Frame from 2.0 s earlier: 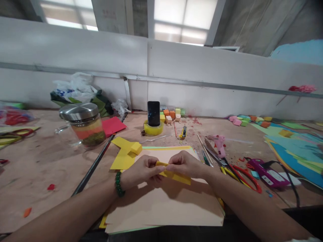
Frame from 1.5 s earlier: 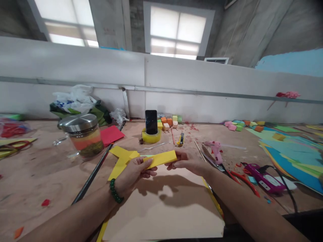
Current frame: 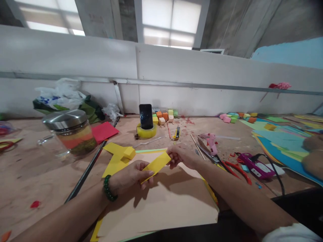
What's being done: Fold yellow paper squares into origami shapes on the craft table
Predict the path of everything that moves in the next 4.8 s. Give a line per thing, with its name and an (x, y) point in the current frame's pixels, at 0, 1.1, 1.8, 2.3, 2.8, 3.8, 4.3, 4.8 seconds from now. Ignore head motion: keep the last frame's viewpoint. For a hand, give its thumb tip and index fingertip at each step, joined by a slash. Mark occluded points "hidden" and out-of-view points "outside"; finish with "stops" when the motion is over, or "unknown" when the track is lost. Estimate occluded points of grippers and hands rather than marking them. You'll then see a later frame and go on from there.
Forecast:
yellow origami paper: (156, 166) (161, 176) (158, 178) (164, 172) (161, 173) (155, 179) (152, 183) (155, 179)
left hand: (159, 172)/(152, 182) (151, 179)/(163, 171) (156, 180)/(160, 180) (157, 182)/(160, 181) (151, 199)/(157, 188) (148, 206)/(156, 192) stops
right hand: (164, 150)/(166, 159) (168, 169)/(164, 158) (162, 169)/(167, 171) (164, 165)/(166, 162) (166, 162)/(168, 162) (155, 168)/(156, 166) (151, 174)/(149, 175) (158, 175)/(162, 169)

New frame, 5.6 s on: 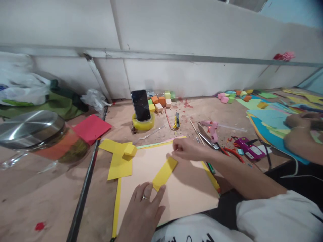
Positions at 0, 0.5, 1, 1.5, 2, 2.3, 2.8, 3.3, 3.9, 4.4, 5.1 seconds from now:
yellow origami paper: (165, 173) (163, 177) (160, 180) (165, 173) (160, 159) (161, 158) (161, 156) (161, 154) (166, 160) stops
left hand: (158, 202)/(164, 187) (157, 204)/(163, 189) (152, 204)/(161, 192) (149, 211)/(161, 193) (160, 165)/(165, 157) (164, 153)/(166, 156) (170, 158)/(167, 158) (167, 158)/(163, 153) (157, 159)/(163, 149) (173, 188)/(179, 175) (160, 182)/(162, 178)
right hand: (173, 155)/(175, 154) (166, 165)/(167, 163) (166, 182)/(166, 177) (178, 163)/(167, 159) (169, 152)/(163, 156) (164, 152)/(162, 138) (161, 152)/(160, 137) (158, 163)/(158, 146) (170, 153)/(166, 146) (174, 162)/(164, 144) (166, 158)/(167, 141)

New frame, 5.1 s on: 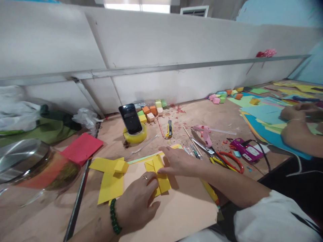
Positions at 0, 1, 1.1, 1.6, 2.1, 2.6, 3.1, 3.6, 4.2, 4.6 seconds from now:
yellow origami paper: (158, 173) (155, 172) (155, 173) (155, 172) (157, 169) (153, 167) (158, 167) (158, 169) (155, 164) (156, 163)
left hand: (153, 200)/(155, 196) (150, 193)/(153, 193) (152, 193)/(154, 191) (153, 193)/(157, 187) (153, 190)/(159, 181) (155, 190)/(157, 184) (152, 182)/(157, 179) (144, 182)/(156, 174) (151, 172)/(148, 181) (151, 176)/(158, 173)
right hand: (159, 171)/(159, 153) (159, 184)/(156, 161) (160, 190)/(157, 165) (157, 190)/(160, 172) (169, 160)/(160, 150) (166, 175)/(155, 160) (170, 164)/(162, 166) (168, 178)/(166, 169) (165, 168)/(165, 169) (162, 170)/(161, 156)

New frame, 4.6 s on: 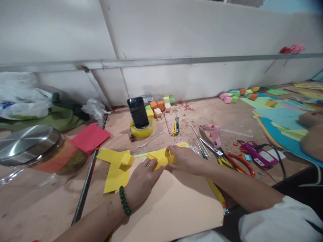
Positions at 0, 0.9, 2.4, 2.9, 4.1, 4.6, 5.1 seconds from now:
yellow origami paper: (161, 159) (165, 159) (159, 159) (159, 158) (161, 168) (156, 160) (170, 182)
left hand: (156, 171)/(164, 169) (155, 173)/(158, 169) (151, 166)/(155, 161) (150, 172)/(152, 177) (157, 167)/(167, 162) (138, 154)/(147, 158) (158, 167)/(159, 168)
right hand: (168, 167)/(167, 152) (172, 154)/(172, 152) (167, 165)/(165, 167) (170, 168)/(172, 171) (163, 166)/(169, 163) (180, 155)/(187, 154) (169, 175)/(165, 170)

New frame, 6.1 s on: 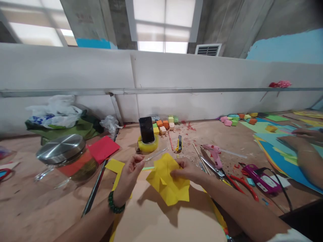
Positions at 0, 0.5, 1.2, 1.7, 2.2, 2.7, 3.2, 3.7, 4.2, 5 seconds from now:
yellow origami paper: (168, 179) (161, 177) (163, 192) (160, 189) (161, 188) (157, 186) (159, 184) (162, 201) (162, 200) (165, 188)
left hand: (144, 159)/(143, 160) (157, 171)/(158, 174) (154, 188)/(157, 188) (156, 185)/(161, 176) (158, 178)/(153, 188) (155, 179)/(157, 172) (151, 186)/(150, 188) (158, 188)/(155, 187) (156, 194)/(158, 192) (153, 189)/(159, 195)
right hand: (170, 174)/(168, 171) (166, 173)/(165, 160) (173, 179)/(177, 180) (172, 178)/(171, 181) (175, 175)/(163, 175) (173, 174)/(164, 175) (176, 174)/(168, 176) (177, 181)/(171, 189) (173, 184)/(170, 190) (172, 181)/(170, 182)

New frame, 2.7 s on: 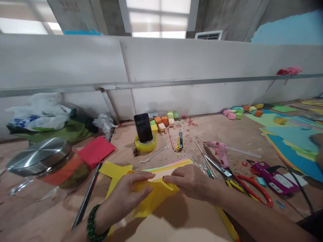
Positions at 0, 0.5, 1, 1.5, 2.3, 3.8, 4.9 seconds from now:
yellow origami paper: (155, 194) (158, 194) (162, 214) (161, 213) (165, 197) (161, 191) (169, 223)
left hand: (153, 186)/(155, 176) (148, 196)/(147, 198) (157, 198)/(153, 196) (155, 204)/(156, 202) (151, 199)/(158, 206) (150, 195)/(156, 197) (167, 198)/(166, 208)
right hand: (174, 179)/(164, 180) (177, 180)/(167, 183) (179, 188)/(172, 198) (175, 193)/(170, 200) (173, 188)/(171, 188) (173, 189)/(171, 196) (167, 193)/(159, 172)

